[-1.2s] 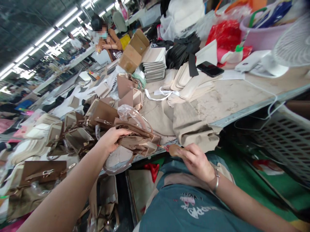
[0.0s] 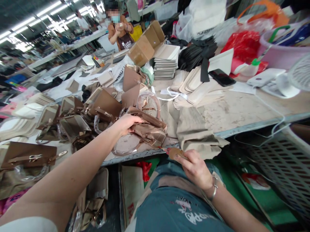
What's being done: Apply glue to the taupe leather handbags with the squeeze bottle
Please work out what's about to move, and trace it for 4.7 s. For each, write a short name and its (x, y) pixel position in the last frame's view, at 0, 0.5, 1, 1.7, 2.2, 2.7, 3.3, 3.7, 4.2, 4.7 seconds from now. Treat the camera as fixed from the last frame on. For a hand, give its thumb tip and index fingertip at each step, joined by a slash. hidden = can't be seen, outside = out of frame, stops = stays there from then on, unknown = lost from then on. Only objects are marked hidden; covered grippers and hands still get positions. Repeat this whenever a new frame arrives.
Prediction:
taupe leather handbag with plastic-wrapped handles: (147, 129) (149, 127) (150, 126) (152, 125) (150, 126) (139, 144) (124, 186) (138, 179) (141, 167) (152, 146)
amber glue squeeze bottle with red nozzle: (176, 155) (174, 153) (181, 145) (179, 146) (206, 148) (156, 163) (155, 171) (147, 183) (148, 178) (144, 194)
left hand: (145, 122)/(144, 120) (146, 120)/(145, 118) (147, 118)/(146, 116) (149, 116)/(148, 115) (146, 118)/(145, 116) (132, 135)/(126, 128) (121, 196)/(119, 163) (146, 191)/(144, 162) (143, 166)/(151, 159) (148, 151)/(156, 144)
right hand: (185, 160)/(176, 157) (183, 157)/(176, 153) (186, 150)/(182, 145) (183, 147)/(180, 143) (209, 147)/(199, 140) (160, 165)/(156, 142) (154, 176)/(157, 155) (149, 186)/(147, 171) (153, 177)/(147, 161) (149, 207)/(149, 173)

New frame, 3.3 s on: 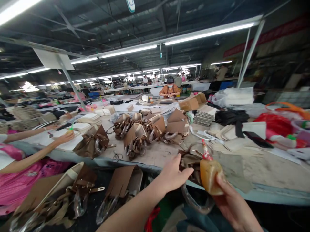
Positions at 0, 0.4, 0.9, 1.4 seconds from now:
taupe leather handbag with plastic-wrapped handles: (194, 169) (193, 176) (197, 169) (201, 162)
amber glue squeeze bottle with red nozzle: (211, 174) (209, 175) (215, 167) (219, 168)
left hand: (195, 171)/(188, 156) (199, 190)/(202, 164) (199, 169)/(207, 165) (198, 164)/(204, 161)
right hand: (215, 172)/(210, 166) (215, 173)/(207, 168) (223, 163)/(211, 159) (228, 169)/(216, 164)

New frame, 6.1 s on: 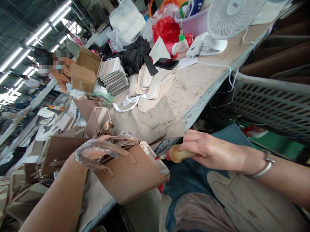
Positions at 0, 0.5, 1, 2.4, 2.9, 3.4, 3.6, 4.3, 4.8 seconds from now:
taupe leather handbag with plastic-wrapped handles: (130, 169) (131, 167) (132, 166) (130, 162) (132, 161) (123, 150) (126, 155) (130, 161) (131, 163)
amber glue squeeze bottle with red nozzle: (178, 153) (176, 150) (179, 153) (180, 152) (178, 148) (176, 142) (175, 144) (169, 146) (168, 145)
left hand: (112, 168)/(120, 156) (112, 166)/(127, 152) (115, 167)/(129, 150) (113, 160)/(129, 144) (115, 155)/(132, 143) (108, 155)/(118, 136) (109, 161)/(117, 142) (111, 172)/(119, 159) (110, 174)/(120, 162)
right hand: (193, 154)/(186, 158) (188, 149)/(184, 154) (190, 152)/(190, 158) (190, 150)/(191, 156) (186, 146)/(185, 151) (186, 143)/(181, 144) (186, 143)/(180, 144) (179, 147)/(175, 148) (175, 146)/(174, 145)

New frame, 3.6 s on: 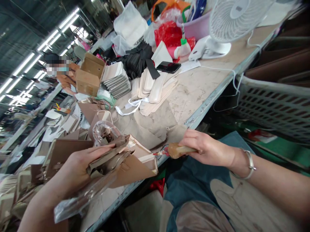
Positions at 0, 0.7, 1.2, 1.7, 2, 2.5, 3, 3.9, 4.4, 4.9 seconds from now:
taupe leather handbag with plastic-wrapped handles: (126, 161) (130, 168) (131, 170) (131, 171) (131, 171) (133, 172) (134, 171) (130, 174) (72, 169) (123, 175)
amber glue squeeze bottle with red nozzle: (176, 151) (170, 153) (169, 151) (173, 154) (173, 153) (176, 155) (178, 155) (178, 158) (209, 130) (196, 212)
left hand: (110, 167)/(118, 148) (111, 179)/(119, 165) (110, 181)/(120, 168) (113, 184)/(122, 169) (113, 186)/(122, 170) (113, 186)/(123, 169) (114, 183)/(124, 168) (116, 176)/(119, 161) (43, 199)/(80, 174) (122, 190)/(116, 178)
right hand: (188, 150)/(181, 151) (181, 154)/(176, 155) (176, 152)/(175, 152) (177, 154)/(177, 153) (180, 152)/(180, 152) (180, 156)/(179, 154) (184, 158)/(182, 155) (192, 164)/(182, 164) (218, 130)/(207, 118) (210, 215)/(187, 188)

